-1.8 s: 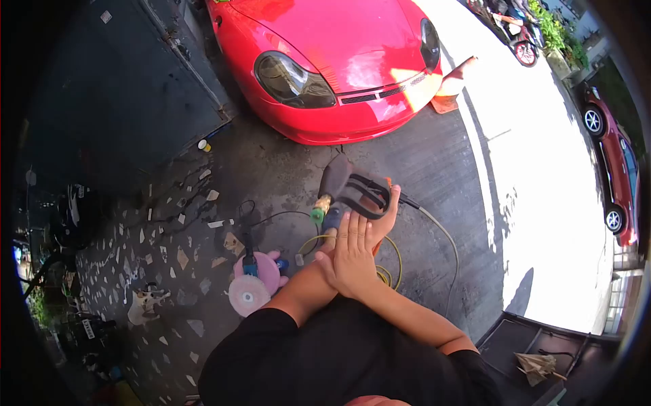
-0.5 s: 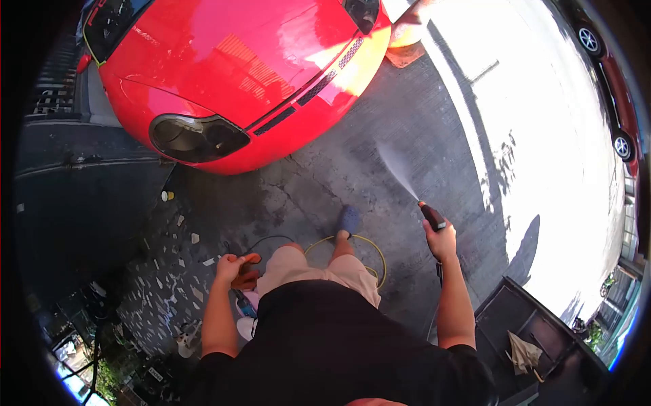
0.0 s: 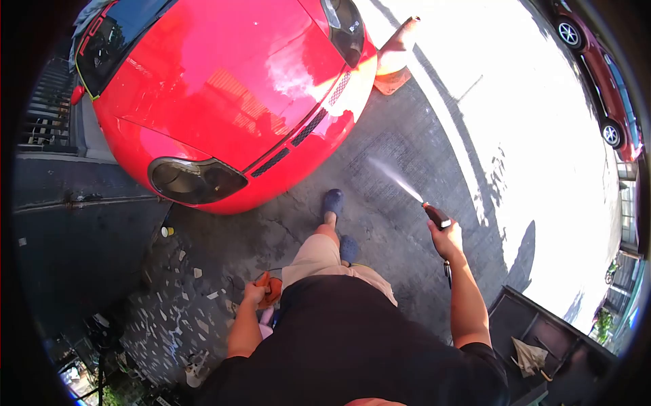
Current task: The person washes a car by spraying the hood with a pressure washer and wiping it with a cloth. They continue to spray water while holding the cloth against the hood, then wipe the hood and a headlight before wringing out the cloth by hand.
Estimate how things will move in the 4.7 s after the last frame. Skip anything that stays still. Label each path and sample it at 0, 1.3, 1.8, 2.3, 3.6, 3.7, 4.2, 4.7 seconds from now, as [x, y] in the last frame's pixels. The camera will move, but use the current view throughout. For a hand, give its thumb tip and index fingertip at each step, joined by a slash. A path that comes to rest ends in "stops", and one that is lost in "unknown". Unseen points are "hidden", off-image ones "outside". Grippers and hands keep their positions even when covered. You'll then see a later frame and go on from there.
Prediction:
black pressure washer spray gun: [437, 216] [340, 171] [227, 251] [171, 244] [179, 267] [181, 272] [182, 258] [167, 248]
orange microfiber cloth: [269, 290] [279, 227] [325, 332] [270, 328] [262, 329] stops
left hand: [268, 291]/[259, 283] [275, 232]/[275, 238] [307, 321]/[314, 324] [268, 335]/[278, 336] [266, 333]/[269, 336] stops
right hand: [429, 223]/[436, 222] [341, 181]/[343, 179] [230, 261]/[238, 246] [171, 254]/[179, 242] [177, 274]/[186, 263] [180, 279]/[189, 268] [181, 265]/[190, 254] [167, 257]/[175, 248]

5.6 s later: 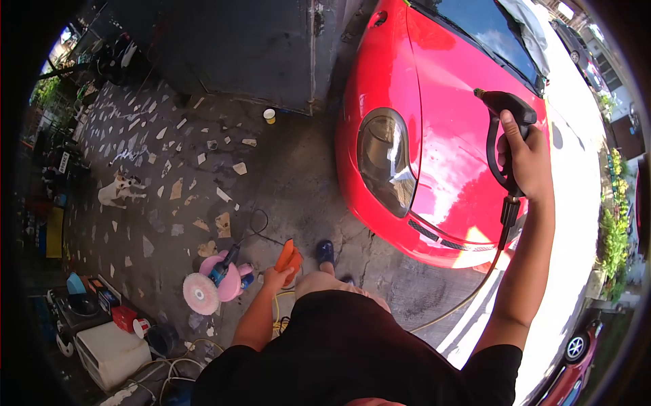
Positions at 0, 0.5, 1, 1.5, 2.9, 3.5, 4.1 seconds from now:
black pressure washer spray gun: [509, 114] [562, 254] [571, 107] [535, 37] [613, 207] [599, 243] [596, 238]
orange microfiber cloth: [289, 261] [280, 307] [308, 259] [325, 214] [366, 249] [389, 261] hidden
left hand: [292, 269]/[287, 270] [287, 300]/[278, 299] [316, 257]/[303, 259] [329, 211]/[315, 215] [382, 249]/[369, 248] [390, 256]/[384, 252] [410, 291]/[402, 290]
right hand: [501, 113]/[505, 150] [553, 255]/[549, 271] [566, 96]/[562, 116] [535, 23]/[527, 31] [616, 198]/[609, 201] [598, 239]/[594, 246] [594, 235]/[588, 237]

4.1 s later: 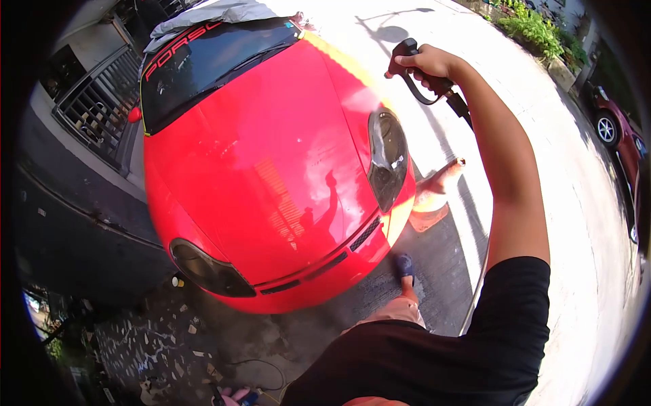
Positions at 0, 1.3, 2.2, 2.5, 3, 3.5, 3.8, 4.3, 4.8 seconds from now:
black pressure washer spray gun: [409, 58] [421, 83] [366, 103] [373, 103] [395, 84] [426, 140] [445, 172] [439, 276] [308, 309]
orange microfiber cloth: hidden [262, 174] [307, 162] [258, 142] [312, 173] [328, 154] [357, 212] [267, 282] [283, 393]
left hand: [296, 351]/[295, 352] [247, 158]/[246, 155] [325, 166]/[321, 148] [284, 129]/[265, 124] [318, 167]/[314, 159] [346, 161]/[339, 149] [360, 229]/[365, 216] [252, 279]/[252, 274] [265, 388]/[265, 385]
right hand: [395, 62]/[401, 77] [419, 83]/[415, 93] [362, 100]/[370, 110] [369, 96]/[380, 110] [388, 86]/[400, 101] [419, 139]/[427, 148] [439, 171]/[444, 180] [423, 286]/[424, 286] [296, 321]/[318, 316]

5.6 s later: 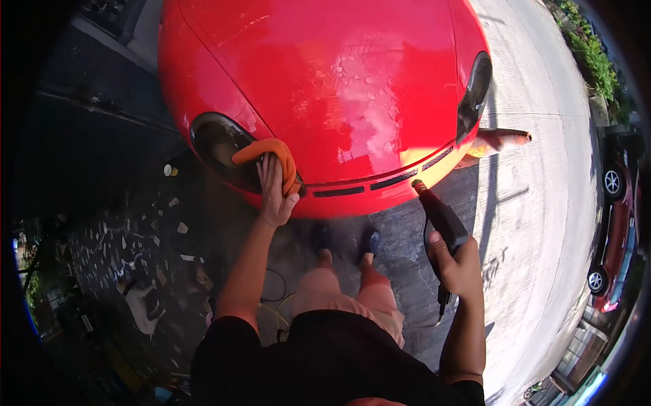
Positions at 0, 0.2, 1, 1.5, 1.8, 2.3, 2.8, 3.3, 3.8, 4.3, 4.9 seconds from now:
black pressure washer spray gun: [444, 223] [449, 242] [413, 140] [310, 59] [292, 34] [357, 106] [377, 112] [341, 69] [380, 126] [391, 107] outside
orange microfiber cloth: [271, 162] [311, 132] [297, 74] [252, 31] [281, 75] [224, 14] [256, 10] [293, 8] outside outside [308, 48]
left hand: [297, 191]/[280, 155] [343, 149]/[333, 127] [323, 90]/[309, 66] [269, 37]/[254, 26] [307, 88]/[294, 72] [238, 1]/[215, 1] unknown
right hand: [429, 237]/[436, 232] [438, 251]/[441, 250] [397, 153]/[412, 148] [286, 65]/[317, 77] [266, 39]/[300, 56] [348, 106]/[358, 108] [366, 108]/[375, 117] [325, 63]/[347, 78] [367, 122]/[380, 130] [376, 96]/[400, 115] outside

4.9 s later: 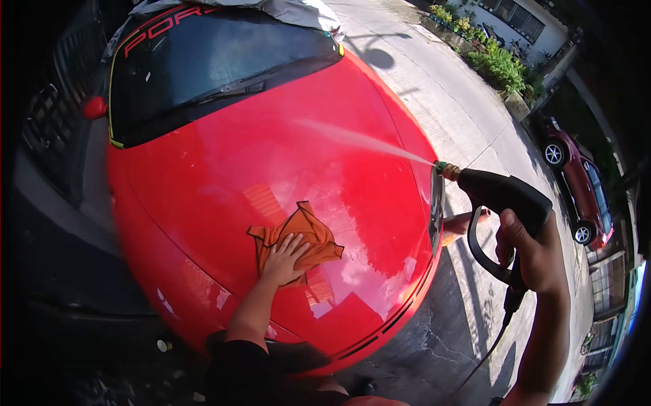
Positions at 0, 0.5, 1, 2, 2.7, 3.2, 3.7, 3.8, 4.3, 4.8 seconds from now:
black pressure washer spray gun: [503, 203] [521, 148] [238, 371] [498, 393] [496, 348] [476, 340] [441, 320] [437, 335] [436, 375] [526, 325]
orange microfiber cloth: [297, 244] [292, 251] [325, 359] outside [350, 394] [347, 385] [349, 398] [344, 402] [359, 400] [388, 380]
left hand: [304, 271]/[309, 243] [309, 270]/[307, 249] [312, 360]/[315, 344] outside [351, 393]/[344, 390] [351, 384]/[343, 382] [347, 398]/[339, 396] [345, 402]/[337, 400] [360, 400]/[353, 398] [387, 388]/[385, 382]
right hand: [503, 210]/[494, 195] [517, 143]/[515, 162] outside/[277, 302] [496, 397]/[499, 382] [495, 355]/[497, 340] [476, 347]/[477, 334] [442, 330]/[440, 317] [439, 343]/[436, 330] [434, 377]/[435, 372] [526, 327]/[523, 329]

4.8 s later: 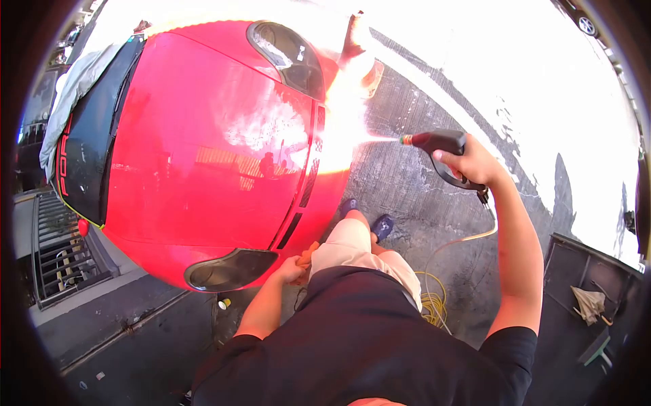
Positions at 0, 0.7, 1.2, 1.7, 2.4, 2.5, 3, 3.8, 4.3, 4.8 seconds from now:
black pressure washer spray gun: [442, 145] outside outside outside outside outside outside [417, 247] [471, 330] [415, 310]
orange microfiber cloth: [306, 262] [346, 193] [370, 130] [373, 117] [374, 107] [374, 113] [359, 175] [339, 262] [244, 298] [245, 242]
left hand: [304, 271]/[306, 264] [354, 184]/[353, 186] [368, 124]/[368, 130] [372, 116]/[372, 122] [372, 104]/[371, 109] [373, 110]/[373, 114] [364, 158]/[366, 153] [338, 261]/[339, 253] [236, 315]/[235, 295] [206, 216]/[214, 192]
right hand: [439, 151]/[445, 153] outside outside outside outside outside outside [414, 304]/[402, 208] [453, 366]/[470, 301] [402, 337]/[417, 305]

